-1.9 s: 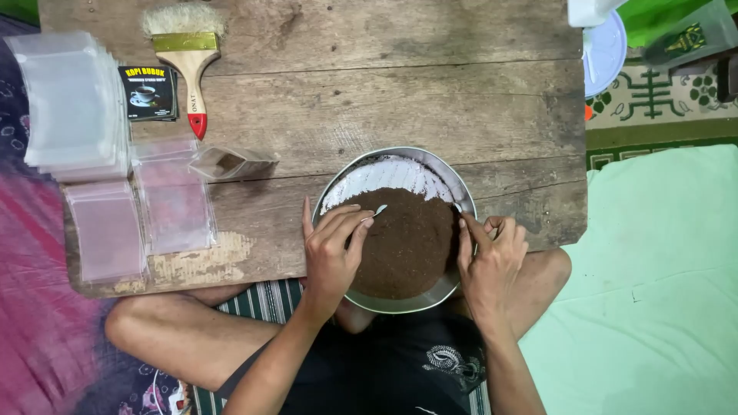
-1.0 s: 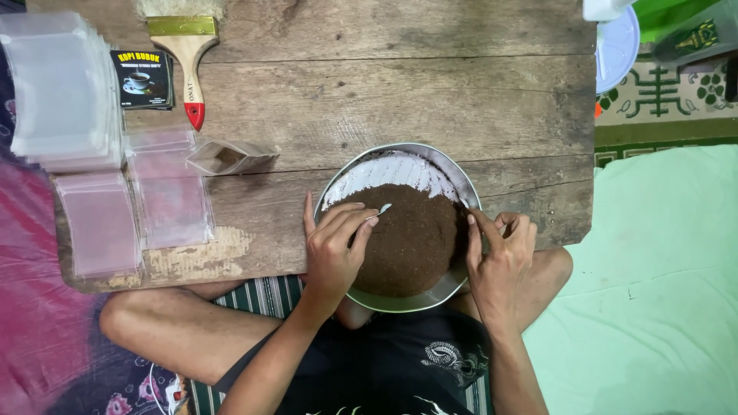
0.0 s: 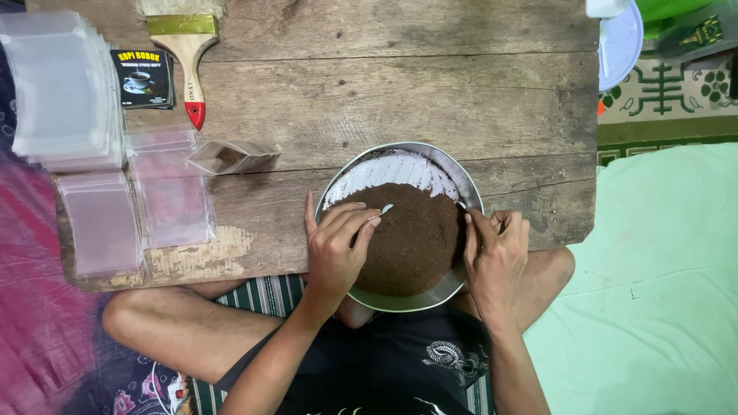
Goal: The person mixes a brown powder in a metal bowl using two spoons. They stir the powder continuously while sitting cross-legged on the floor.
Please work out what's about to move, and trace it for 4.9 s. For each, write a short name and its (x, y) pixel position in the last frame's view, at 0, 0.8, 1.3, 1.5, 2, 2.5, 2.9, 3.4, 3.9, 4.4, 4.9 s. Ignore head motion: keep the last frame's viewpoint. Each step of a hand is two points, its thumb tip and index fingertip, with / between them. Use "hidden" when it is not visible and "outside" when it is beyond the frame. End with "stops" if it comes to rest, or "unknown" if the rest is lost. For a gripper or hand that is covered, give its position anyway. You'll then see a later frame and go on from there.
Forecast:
small metal spoon: (385, 209) (386, 209) (387, 210) (387, 211) (387, 211) (385, 211) (386, 211) (385, 210) (385, 209) (386, 209) (373, 228)
small metal spoon: (462, 206) (463, 204) (466, 203) (462, 201) (461, 203) (463, 201) (458, 195) (457, 196) (461, 202) (460, 198) (412, 202)
left hand: (378, 220)/(379, 215) (380, 220)/(381, 216) (380, 221)/(381, 216) (380, 221)/(381, 218) (381, 220)/(380, 218) (379, 220)/(380, 217) (380, 221)/(380, 218) (379, 220)/(379, 217) (378, 219)/(378, 216) (380, 220)/(381, 218) (371, 239)/(372, 235)
right hand: (468, 216)/(466, 213) (466, 217)/(466, 212) (472, 217)/(469, 211) (467, 212)/(463, 209) (466, 216)/(464, 211) (469, 214)/(466, 206) (462, 207)/(460, 201) (463, 208)/(460, 204) (469, 211)/(466, 205) (466, 211)/(465, 204) (419, 216)/(413, 208)

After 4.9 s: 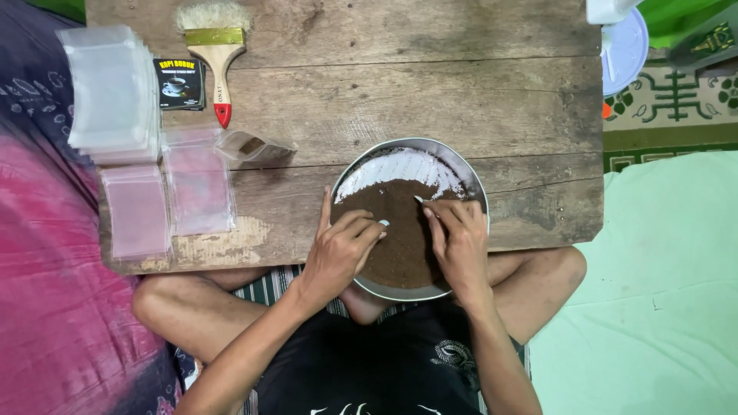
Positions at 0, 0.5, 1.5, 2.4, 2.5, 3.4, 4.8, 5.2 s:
small metal spoon: (383, 224) (381, 227) (380, 241) (365, 195) (354, 190) (387, 203) (385, 229) (378, 225)
small metal spoon: (420, 201) (432, 241) (416, 232) (390, 194) (386, 214) (421, 197) (412, 230) (398, 240)
left hand: (381, 234)/(382, 231) (377, 239)/(378, 233) (376, 248)/(378, 245) (365, 209)/(369, 204) (364, 203)/(367, 199) (387, 217)/(392, 210) (376, 242)/(385, 238) (370, 241)/(378, 232)
right hand: (425, 213)/(420, 206) (430, 259)/(427, 252) (423, 243)/(419, 239) (397, 206)/(391, 200) (394, 230)/(387, 222) (427, 216)/(423, 200) (418, 249)/(413, 240) (398, 258)/(392, 250)

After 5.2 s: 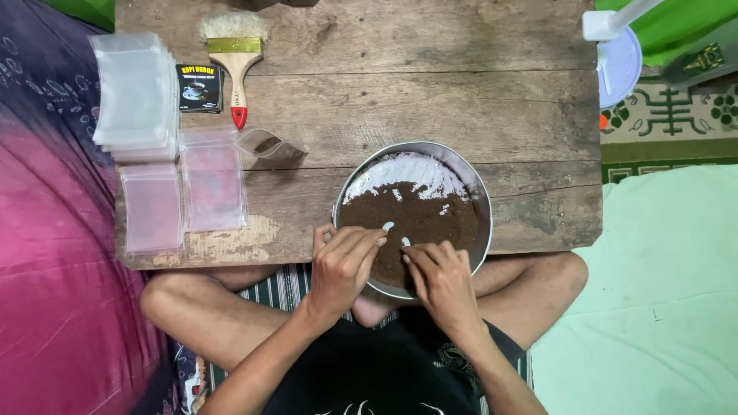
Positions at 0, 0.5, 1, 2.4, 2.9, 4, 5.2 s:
small metal spoon: (386, 227) (389, 256) (399, 254) (412, 242) (391, 229) (362, 231) (379, 238)
small metal spoon: (406, 243) (416, 245) (427, 243) (450, 228) (458, 224) (416, 242) (414, 242)
left hand: (379, 242)/(387, 234) (386, 254)/(390, 252) (393, 261)/(397, 259) (408, 245)/(412, 237) (382, 238)/(386, 231) (358, 237)/(360, 228) (376, 241)/(381, 232)
right hand: (406, 260)/(400, 253) (426, 256)/(419, 251) (438, 251)/(430, 249) (458, 234)/(462, 209) (470, 238)/(472, 219) (423, 245)/(421, 231) (413, 247)/(414, 233)

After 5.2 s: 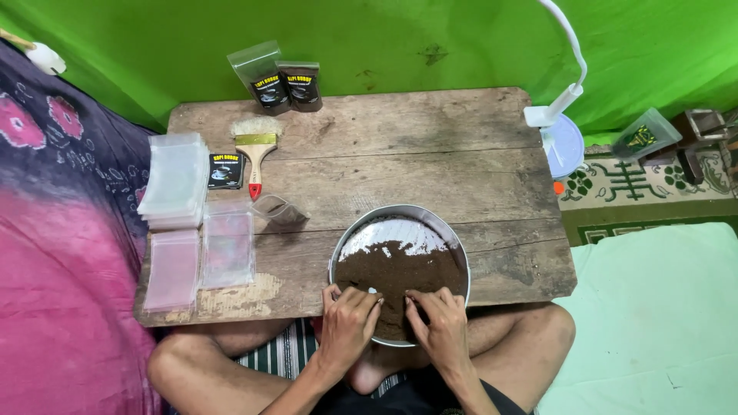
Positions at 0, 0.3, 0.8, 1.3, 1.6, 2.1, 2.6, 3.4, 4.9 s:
small metal spoon: (379, 300) (353, 285) (375, 292) (378, 298) (380, 295) (382, 300) (387, 319) (405, 307) (405, 333)
small metal spoon: (408, 300) (418, 300) (403, 305) (407, 301) (416, 305) (408, 305) (412, 304) (421, 306) (421, 323)
left hand: (378, 303)/(381, 294) (348, 292)/(348, 284) (367, 301)/(371, 291) (376, 306)/(378, 298) (373, 304)/(379, 298) (377, 306)/(380, 303) (384, 322)/(386, 321) (398, 314)/(403, 311) (401, 339)/(400, 341)
right hand: (408, 304)/(408, 293) (428, 308)/(428, 295) (406, 313)/(402, 300) (419, 314)/(414, 299) (424, 316)/(419, 303) (418, 309)/(414, 306) (425, 313)/(419, 307) (432, 316)/(424, 310) (435, 337)/(425, 331)

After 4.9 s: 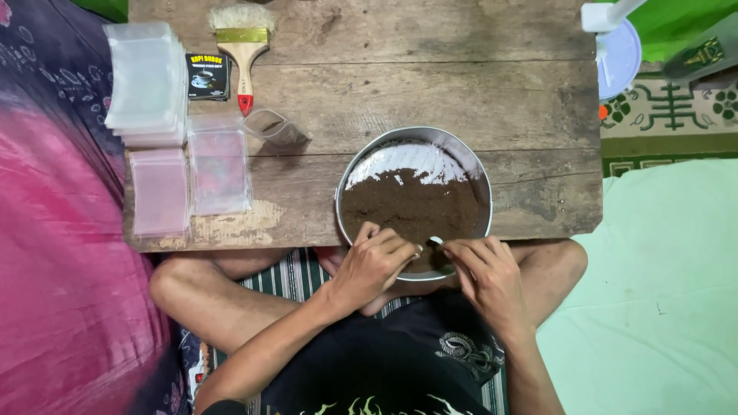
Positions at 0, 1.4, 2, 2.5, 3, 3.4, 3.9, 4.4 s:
small metal spoon: (417, 249) (397, 235) (407, 232) (394, 228) (386, 225) (404, 223) (428, 219) (433, 231)
small metal spoon: (437, 241) (430, 228) (417, 236) (409, 227) (419, 211) (430, 218) (437, 227) (458, 227)
left hand: (413, 255)/(411, 256) (393, 236)/(394, 237) (397, 237)/(404, 232) (385, 228)/(387, 229) (383, 229)/(385, 227) (400, 225)/(403, 225) (422, 230)/(428, 226) (430, 230)/(429, 233)
right hand: (450, 256)/(440, 249) (442, 242)/(433, 235) (420, 241)/(414, 235) (419, 238)/(415, 229) (431, 221)/(425, 214) (444, 229)/(438, 219) (446, 235)/(440, 229) (466, 239)/(460, 232)

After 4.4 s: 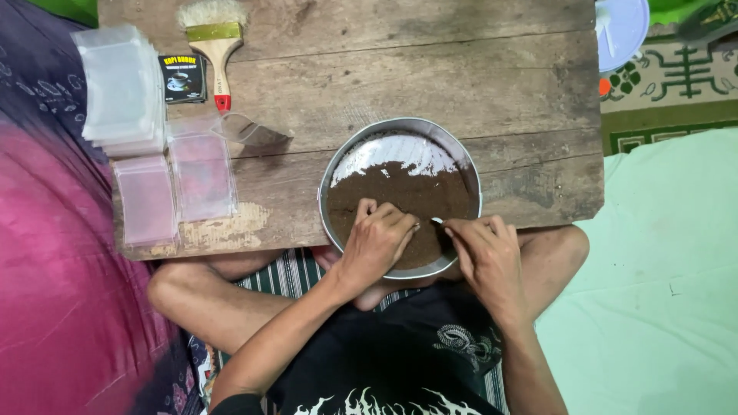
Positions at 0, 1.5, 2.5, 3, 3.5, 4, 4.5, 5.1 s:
small metal spoon: (415, 226) (444, 223) (395, 222) (381, 227) (367, 194) (379, 218) (403, 215) (417, 195)
small metal spoon: (438, 221) (453, 223) (424, 222) (397, 222) (409, 212) (420, 221) (435, 214) (451, 191)
left hand: (412, 225)/(412, 227) (435, 228)/(434, 229) (390, 226)/(394, 224) (375, 228)/(381, 224) (362, 203)/(367, 199) (375, 232)/(382, 226) (396, 229)/(404, 223) (412, 205)/(418, 200)
right hand: (447, 233)/(441, 226) (454, 227)/(452, 225) (430, 228)/(427, 224) (406, 231)/(400, 226) (426, 220)/(422, 214) (438, 235)/(431, 227) (452, 232)/(445, 222) (457, 210)/(452, 200)

